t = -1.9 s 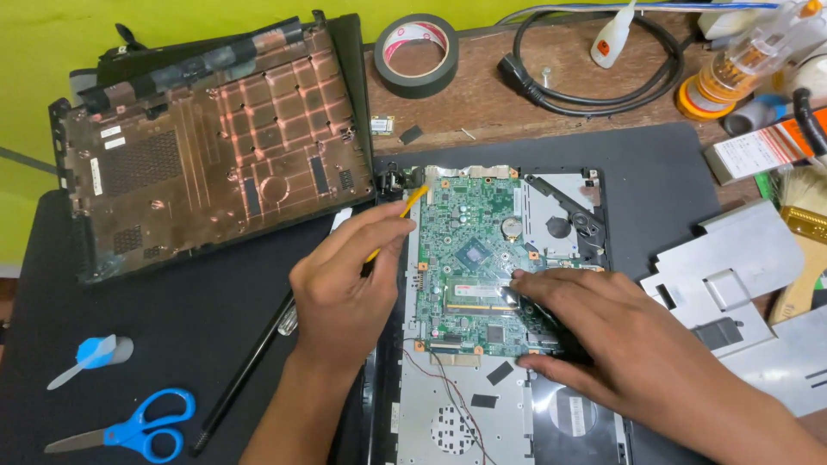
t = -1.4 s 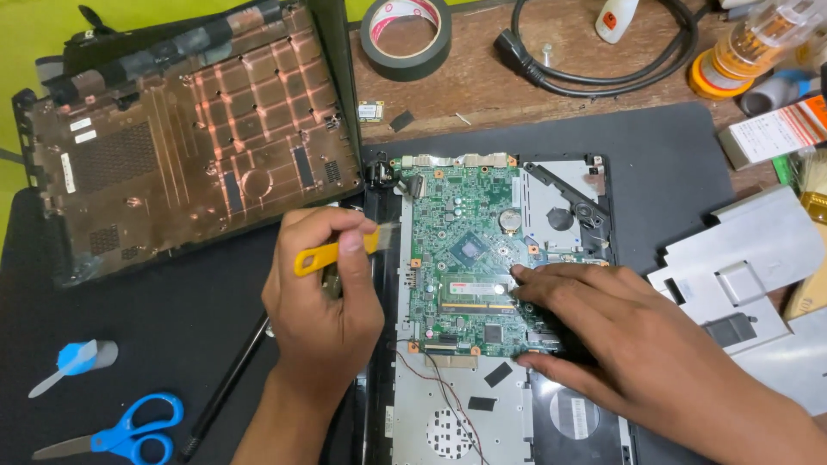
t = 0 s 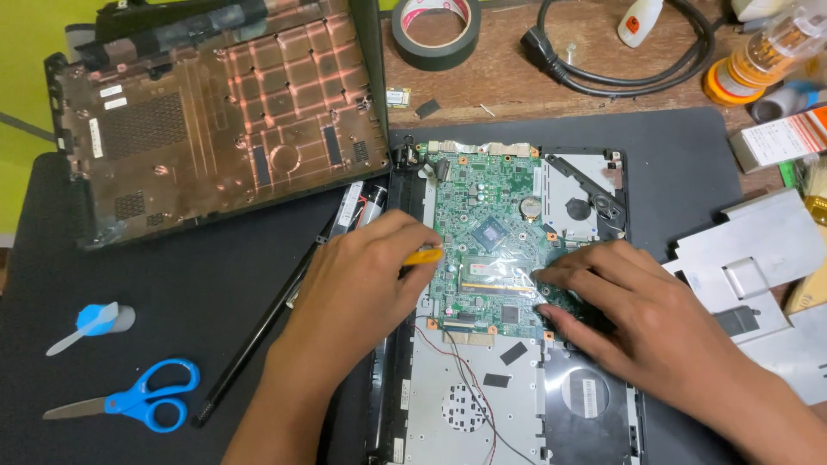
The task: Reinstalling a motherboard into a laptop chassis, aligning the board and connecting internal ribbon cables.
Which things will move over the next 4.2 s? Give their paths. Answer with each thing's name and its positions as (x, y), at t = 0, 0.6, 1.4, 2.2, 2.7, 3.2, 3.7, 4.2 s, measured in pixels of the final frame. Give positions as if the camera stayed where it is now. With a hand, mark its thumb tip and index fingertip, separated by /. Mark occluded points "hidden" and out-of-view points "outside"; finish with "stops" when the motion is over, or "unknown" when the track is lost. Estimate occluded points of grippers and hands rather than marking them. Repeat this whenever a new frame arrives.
small yellow-handled brush: (424, 256) (422, 233) (459, 255) (448, 245) (413, 223) (440, 242) (579, 341) (551, 363)
left hand: (428, 260)/(433, 252) (408, 243)/(434, 223) (471, 261)/(475, 253) (466, 243)/(474, 247) (421, 219)/(429, 218) (446, 233)/(453, 237) (609, 387)/(580, 377) (540, 380)/(503, 395)
right hand: (546, 315)/(538, 281) (540, 315)/(538, 287) (557, 335)/(548, 287) (564, 355)/(554, 298) (540, 344)/(531, 268) (541, 315)/(535, 255) (577, 279)/(580, 253) (564, 305)/(558, 255)

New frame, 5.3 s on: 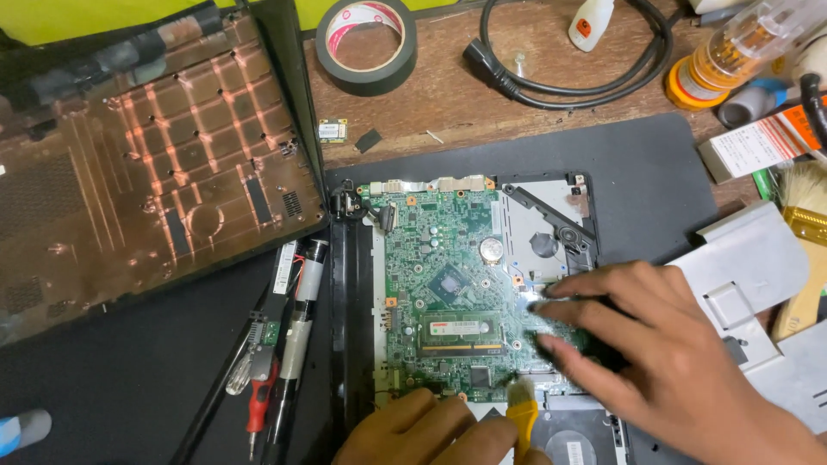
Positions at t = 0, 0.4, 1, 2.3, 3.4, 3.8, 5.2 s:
small yellow-handled brush: (522, 416) (518, 416) (513, 405) (493, 394) (362, 356) (355, 353) (317, 310)
left hand: (534, 430)/(507, 440) (526, 437)/(508, 451) (512, 420)/(509, 425) (532, 427)/(495, 426) (387, 341)/(383, 338) (378, 337)/(380, 329) (328, 336)/(315, 276)
right hand: (549, 349)/(542, 311) (521, 283)/(499, 253) (495, 277)/(489, 241) (489, 249)/(491, 241) (448, 307)/(457, 286) (452, 296)/(449, 276) outside

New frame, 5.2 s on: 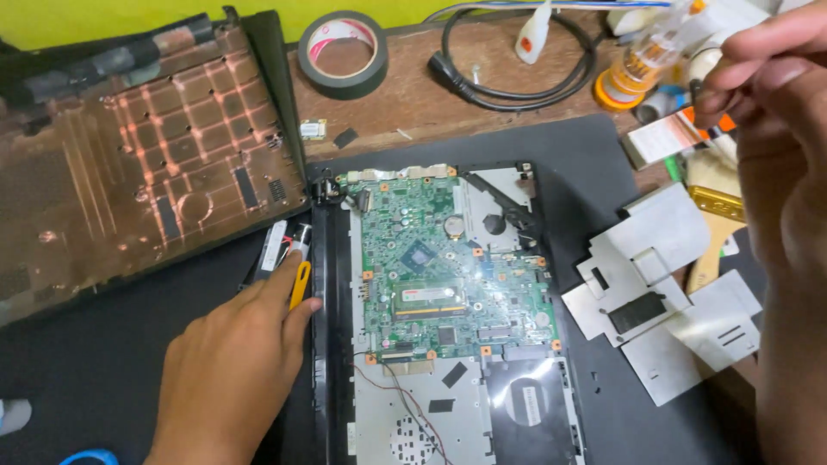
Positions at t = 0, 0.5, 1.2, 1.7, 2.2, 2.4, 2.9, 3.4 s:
green and white tool package: (726, 243) (726, 243) (726, 243) (726, 243) (788, 245) (789, 239) (815, 242) outside
wide wooden paintbrush: (715, 213) (715, 213) (715, 213) (715, 213) (693, 198) (690, 200) stops
right hand: (744, 78)/(711, 59) (501, 310)/(473, 299) (584, 243)/(590, 204) (701, 223)/(754, 188) (755, 219)/(779, 190) (729, 234)/(752, 212) (741, 251)/(760, 246) outside

